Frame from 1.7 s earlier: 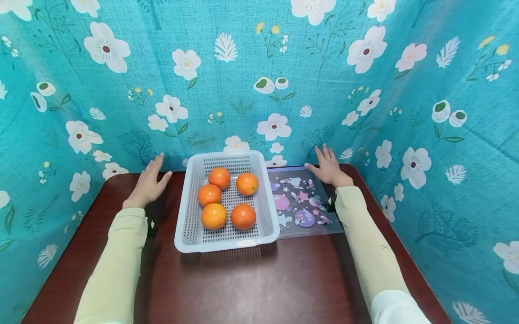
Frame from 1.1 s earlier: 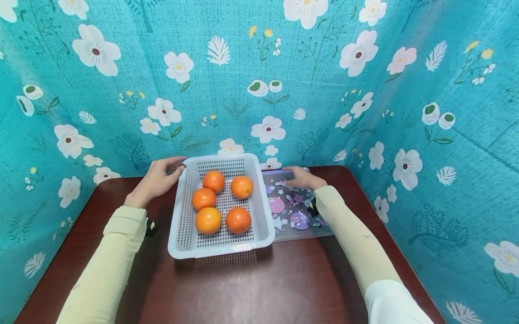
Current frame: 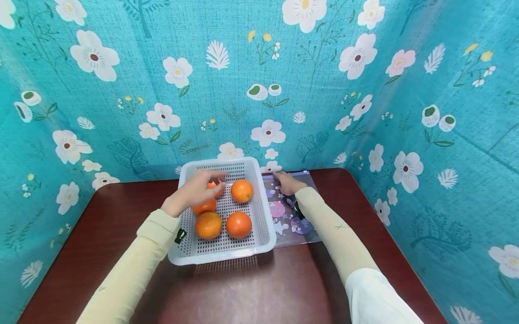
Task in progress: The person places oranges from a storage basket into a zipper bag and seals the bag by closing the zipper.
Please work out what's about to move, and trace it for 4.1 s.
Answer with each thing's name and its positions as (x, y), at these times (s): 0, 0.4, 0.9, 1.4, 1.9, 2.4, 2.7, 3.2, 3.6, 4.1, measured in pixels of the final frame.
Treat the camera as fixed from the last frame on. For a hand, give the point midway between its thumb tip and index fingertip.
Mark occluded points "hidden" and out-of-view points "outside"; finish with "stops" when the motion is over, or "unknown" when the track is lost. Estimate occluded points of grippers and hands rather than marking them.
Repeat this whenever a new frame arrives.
clear printed zipper bag: (290, 209) (292, 208) (297, 212) (306, 212) (314, 206) (311, 200) (302, 202) (298, 204) (290, 197) (289, 196)
left hand: (231, 181) (244, 185) (257, 186) (259, 186) (257, 184) (266, 174) (273, 173) stops
right hand: (280, 179) (282, 185) (290, 182) (297, 181) (305, 175) (305, 172) (291, 178) (280, 181) (278, 165) (283, 167)

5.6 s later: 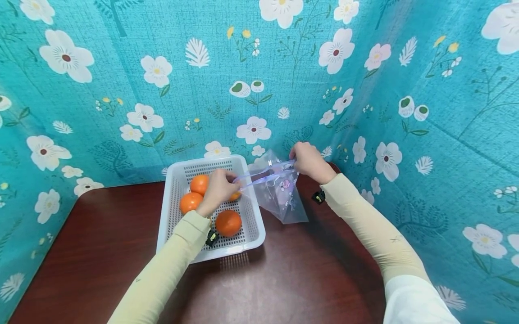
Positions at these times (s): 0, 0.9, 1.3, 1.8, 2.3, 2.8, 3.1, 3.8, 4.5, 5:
left hand: (244, 182) (254, 178) (246, 174) (243, 178) (240, 182) (248, 180) (252, 180) (254, 176) (233, 185) (229, 202)
right hand: (298, 161) (290, 173) (297, 163) (303, 160) (302, 162) (295, 167) (294, 165) (291, 161) stops

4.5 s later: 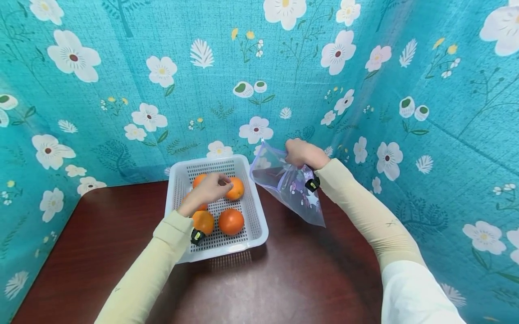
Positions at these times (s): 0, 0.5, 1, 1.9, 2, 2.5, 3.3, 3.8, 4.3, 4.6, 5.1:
reddish orange: (231, 221) (231, 221) (231, 221) (233, 225) (232, 225) (230, 227) (230, 222) (228, 218) (222, 217) (224, 214) (229, 200)
left hand: (236, 184) (232, 200) (240, 210) (245, 221) (244, 223) (243, 225) (242, 219) (238, 214) (233, 215) (233, 210) (237, 196)

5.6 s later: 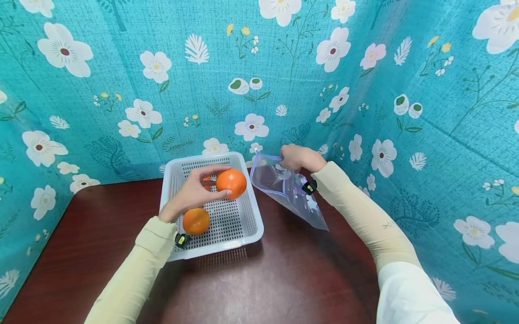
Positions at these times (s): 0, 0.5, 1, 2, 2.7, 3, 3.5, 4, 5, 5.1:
reddish orange: (231, 184) (231, 180) (234, 174) (238, 167) (245, 168) (247, 166) (252, 166) (257, 167) (261, 169) (261, 169)
left hand: (235, 182) (234, 177) (237, 172) (240, 167) (249, 166) (251, 164) (255, 164) (263, 165) (269, 167) (270, 168)

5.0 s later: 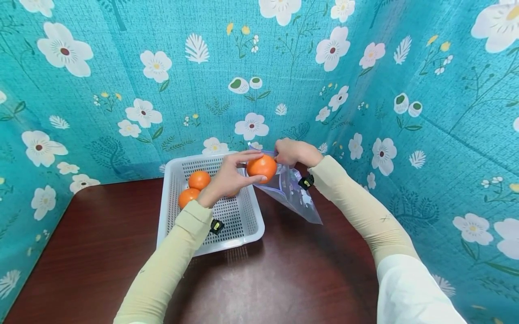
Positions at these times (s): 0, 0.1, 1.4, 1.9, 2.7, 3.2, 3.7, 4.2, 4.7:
reddish orange: (262, 168) (262, 168) (287, 189) (285, 194) stops
left hand: (270, 166) (270, 167) (270, 172) (251, 164) (220, 191) (210, 211) (208, 220) (209, 222) (210, 217)

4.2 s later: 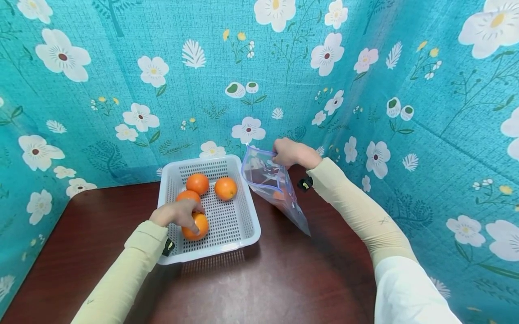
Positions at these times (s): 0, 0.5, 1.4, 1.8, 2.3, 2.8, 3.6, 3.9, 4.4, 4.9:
yellowish orange: (195, 226) (197, 222) (206, 204) (207, 202) (214, 183) (223, 172) (234, 167) (239, 165) (247, 166) (249, 168)
left hand: (206, 225) (207, 219) (214, 201) (215, 199) (218, 181) (227, 171) (237, 167) (243, 166) (250, 166) (253, 167)

